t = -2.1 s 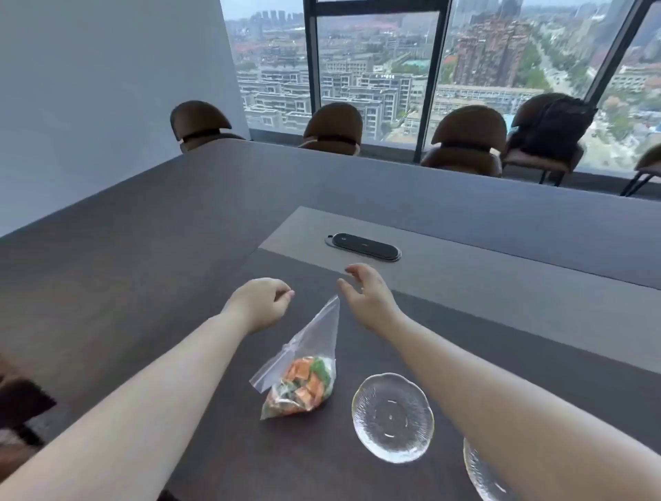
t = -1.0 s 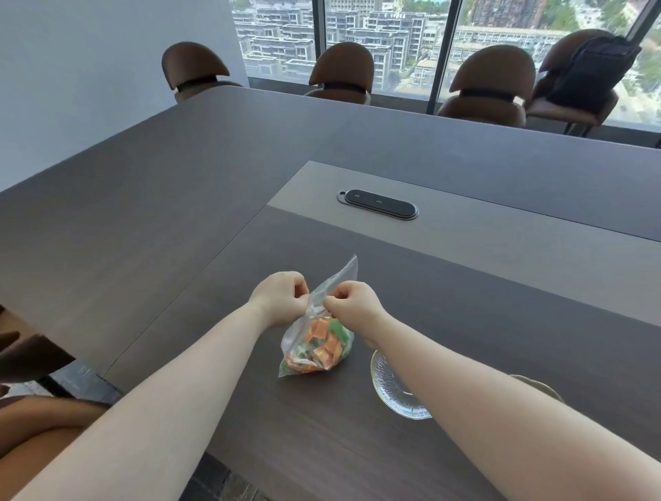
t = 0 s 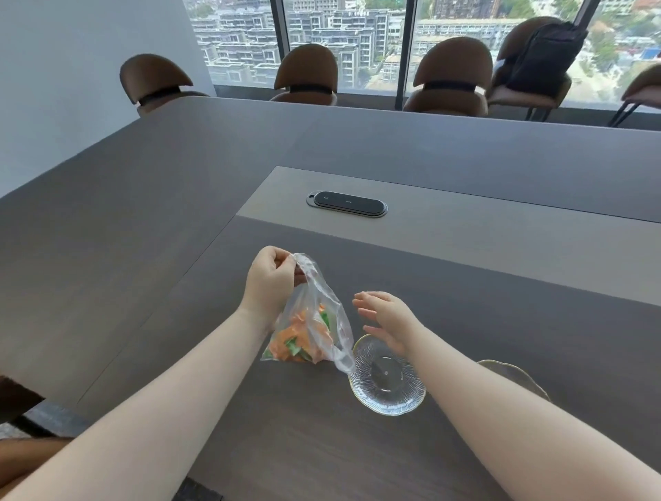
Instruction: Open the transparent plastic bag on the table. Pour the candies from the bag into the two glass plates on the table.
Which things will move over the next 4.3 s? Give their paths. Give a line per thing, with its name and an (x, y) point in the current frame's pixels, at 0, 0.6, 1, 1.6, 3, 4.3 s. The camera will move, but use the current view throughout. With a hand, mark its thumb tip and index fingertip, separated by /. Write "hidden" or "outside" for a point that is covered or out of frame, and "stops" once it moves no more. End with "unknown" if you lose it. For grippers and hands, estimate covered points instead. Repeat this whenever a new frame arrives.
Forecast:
transparent plastic bag: (308, 315) (400, 296) (420, 333) (422, 350) (456, 323) (569, 384)
left hand: (289, 260)/(295, 262) (362, 236)/(365, 229) (352, 312)/(350, 316) (387, 335)/(381, 316) (410, 312)/(409, 316) (522, 413)/(502, 388)
right hand: (361, 296)/(354, 298) (434, 284)/(393, 294) (459, 301)/(460, 314) (442, 308)/(464, 315) (488, 287)/(515, 294) (564, 343)/(599, 330)

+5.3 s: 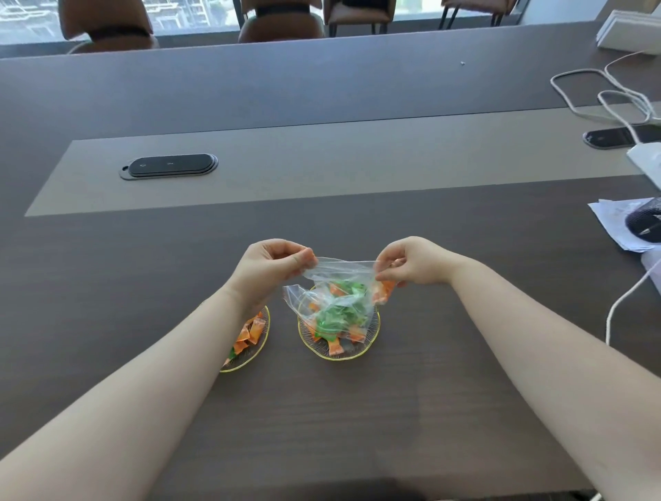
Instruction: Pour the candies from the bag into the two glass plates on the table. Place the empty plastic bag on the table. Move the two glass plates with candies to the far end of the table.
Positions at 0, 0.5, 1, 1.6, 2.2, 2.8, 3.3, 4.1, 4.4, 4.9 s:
transparent plastic bag: (336, 290) (336, 291) (325, 288) (317, 279) (237, 267) (74, 316) (126, 318) (118, 315) stops
gold-rimmed glass plate: (240, 337) (240, 337) (240, 337) (240, 337) (240, 337) (240, 337) (240, 337) (229, 330) (238, 325) (291, 261)
gold-rimmed glass plate: (339, 323) (339, 323) (339, 323) (339, 323) (339, 323) (339, 323) (339, 322) (340, 321) (341, 322) (387, 262)
left hand: (314, 254)/(316, 257) (294, 251)/(296, 252) (268, 240)/(271, 243) (246, 230)/(251, 235) (134, 206)/(136, 211) outside (85, 262)/(85, 244) (191, 334)/(195, 327) (207, 345)/(208, 335) (265, 279)/(265, 275)
right hand: (377, 278)/(377, 276) (377, 262)/(377, 257) (362, 252)/(364, 248) (341, 237)/(344, 234) (250, 219)/(252, 215) (83, 236)/(90, 239) (155, 238)/(165, 228) (356, 295)/(359, 284) (375, 326)/(369, 317) (413, 279)/(408, 271)

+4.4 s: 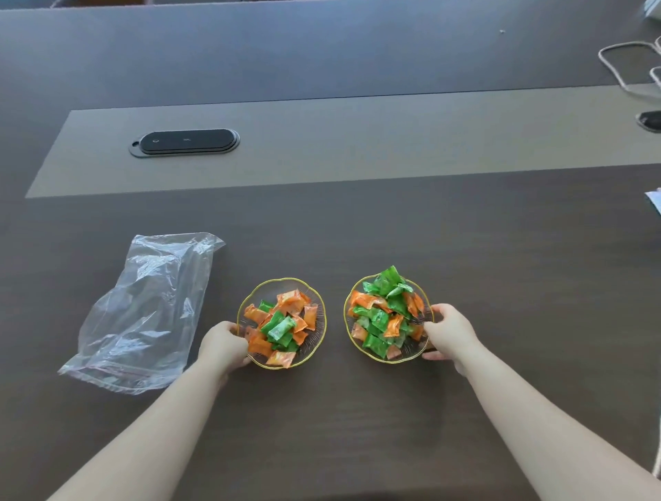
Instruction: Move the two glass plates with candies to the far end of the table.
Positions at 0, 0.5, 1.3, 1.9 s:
gold-rimmed glass plate: (281, 323) (334, 253) (405, 136) (398, 128)
gold-rimmed glass plate: (387, 318) (433, 254) (486, 148) (479, 130)
left hand: (250, 345)/(250, 335) (309, 273)/(306, 268) (394, 156)/(384, 154) (387, 145)/(381, 145)
right hand: (431, 326)/(423, 315) (469, 274)/(463, 265) (510, 169)/(509, 163) (494, 151)/(492, 147)

